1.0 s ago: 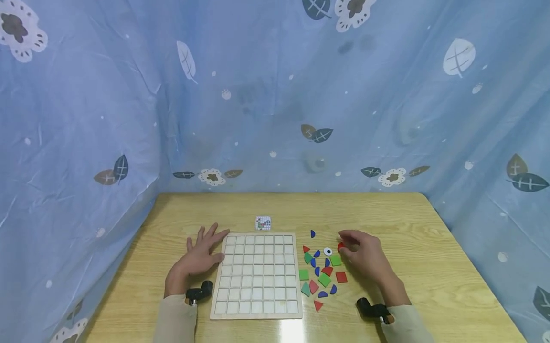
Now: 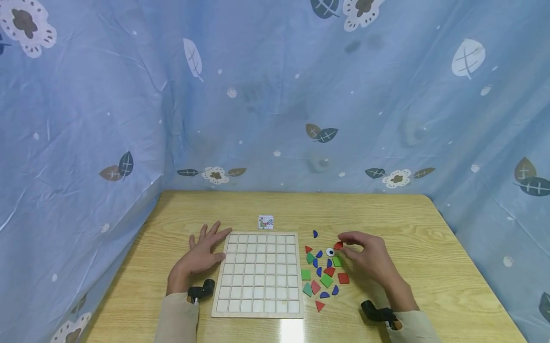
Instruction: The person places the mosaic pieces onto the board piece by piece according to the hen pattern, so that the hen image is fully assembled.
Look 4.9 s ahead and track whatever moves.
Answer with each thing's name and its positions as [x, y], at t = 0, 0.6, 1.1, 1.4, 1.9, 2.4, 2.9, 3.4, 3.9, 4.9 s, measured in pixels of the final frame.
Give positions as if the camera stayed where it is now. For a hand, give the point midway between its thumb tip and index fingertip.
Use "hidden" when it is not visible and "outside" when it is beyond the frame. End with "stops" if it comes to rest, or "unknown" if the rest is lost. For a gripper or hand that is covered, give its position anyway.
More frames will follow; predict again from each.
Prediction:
red quarter-circle mosaic piece: [339, 246] [283, 231] [252, 234] [243, 243] [242, 247] stops
right hand: [342, 245] [285, 231] [252, 234] [244, 241] [240, 247] [239, 247] [246, 245] [295, 248] [332, 246] [331, 248]

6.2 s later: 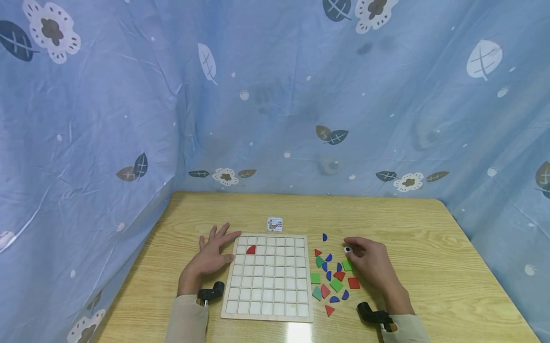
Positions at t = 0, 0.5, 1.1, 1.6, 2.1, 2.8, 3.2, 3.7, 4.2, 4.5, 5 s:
round white eye piece: [347, 250] [332, 246] [286, 246] [258, 253] [250, 258] stops
right hand: [348, 248] [333, 246] [286, 246] [257, 253] [247, 258] [244, 261] [252, 262] [299, 273] [336, 297] [337, 311] [327, 313]

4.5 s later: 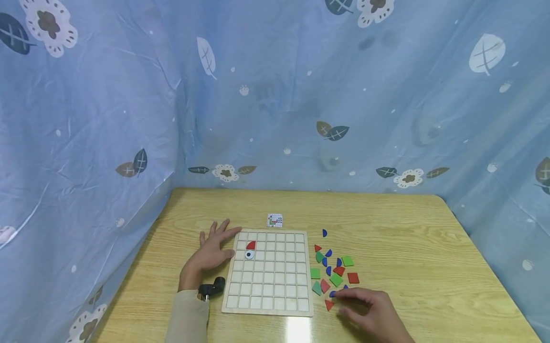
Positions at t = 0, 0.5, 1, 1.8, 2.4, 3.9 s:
red triangle mosaic piece: [328, 305] [329, 306] [329, 306] [334, 305] [315, 290] [242, 253]
right hand: [337, 306] [327, 308] [324, 311] [331, 309] [316, 294] [237, 257]

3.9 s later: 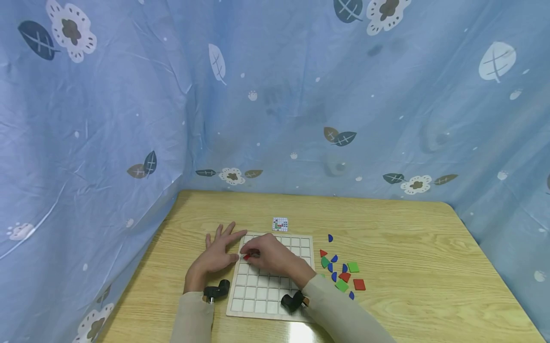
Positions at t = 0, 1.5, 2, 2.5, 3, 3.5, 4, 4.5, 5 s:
green square mosaic piece: [353, 268] [353, 268] [353, 268] [353, 268] [353, 268] [353, 267] [353, 267] [353, 264] [322, 260]
right hand: [243, 260] [250, 263] [294, 276] [343, 271] [357, 265] [355, 266] [356, 267] [355, 264] [325, 260]

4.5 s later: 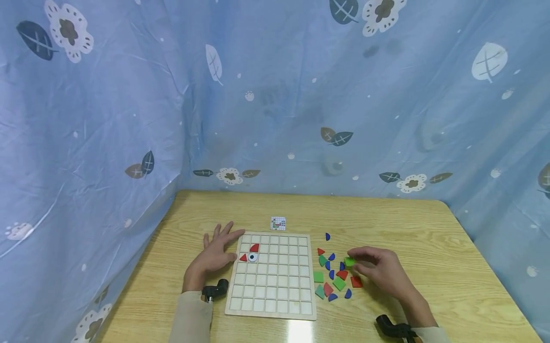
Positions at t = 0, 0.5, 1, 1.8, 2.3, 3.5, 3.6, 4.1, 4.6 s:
green square mosaic piece: [350, 262] [320, 258] [284, 259] [255, 267] stops
right hand: [352, 262] [323, 258] [287, 258] [253, 267] [250, 268] [269, 276] [277, 277] [317, 279] [326, 278]

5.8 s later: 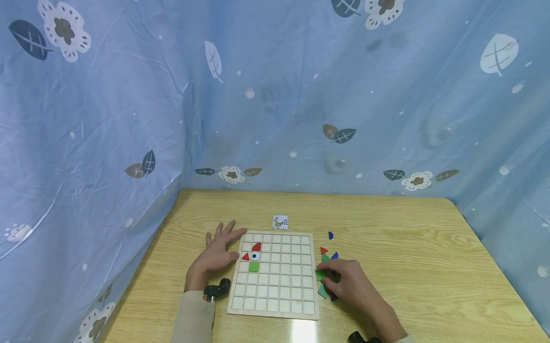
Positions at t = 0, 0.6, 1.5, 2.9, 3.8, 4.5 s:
green square mosaic piece: [320, 274] [320, 273] [278, 272] [252, 277] stops
right hand: [322, 278] [322, 275] [280, 274] [250, 280] [259, 285] [318, 290]

